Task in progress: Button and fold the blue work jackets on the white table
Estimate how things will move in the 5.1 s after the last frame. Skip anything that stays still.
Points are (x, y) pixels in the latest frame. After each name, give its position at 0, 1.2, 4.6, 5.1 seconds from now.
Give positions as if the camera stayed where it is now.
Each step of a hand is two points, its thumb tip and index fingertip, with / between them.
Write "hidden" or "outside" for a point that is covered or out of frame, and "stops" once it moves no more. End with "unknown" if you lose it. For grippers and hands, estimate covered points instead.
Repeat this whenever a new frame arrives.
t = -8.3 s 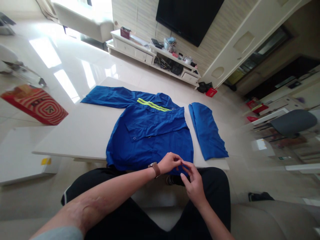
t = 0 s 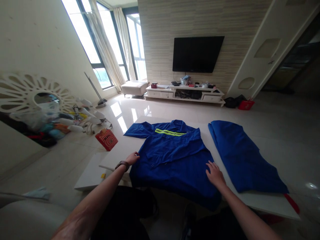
blue work jacket with reflective stripe: (173, 157) (171, 149) (177, 162) (174, 165)
left hand: (139, 158)/(139, 156) (160, 124)/(160, 124) (138, 160)/(136, 159) unknown

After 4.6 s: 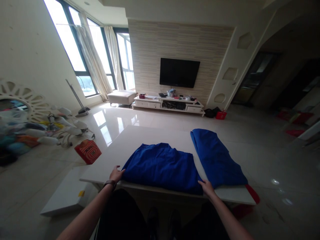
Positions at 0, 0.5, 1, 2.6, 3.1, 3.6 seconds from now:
blue work jacket with reflective stripe: (162, 167) (160, 169) (156, 172) (221, 153) (219, 156) (193, 166)
folded blue work jacket: (216, 157) (216, 157) (216, 157) hidden hidden (169, 163)

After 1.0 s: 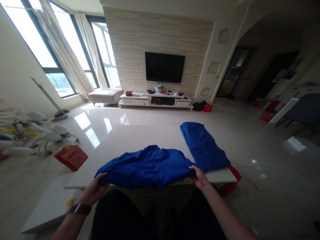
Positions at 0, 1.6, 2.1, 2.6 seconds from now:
blue work jacket with reflective stripe: (147, 167) (207, 142) (206, 145) (183, 157)
folded blue work jacket: (203, 147) hidden hidden (162, 157)
right hand: (190, 167)/(191, 167) (204, 163)/(208, 160) (197, 161)/(194, 159) (163, 177)/(161, 175)

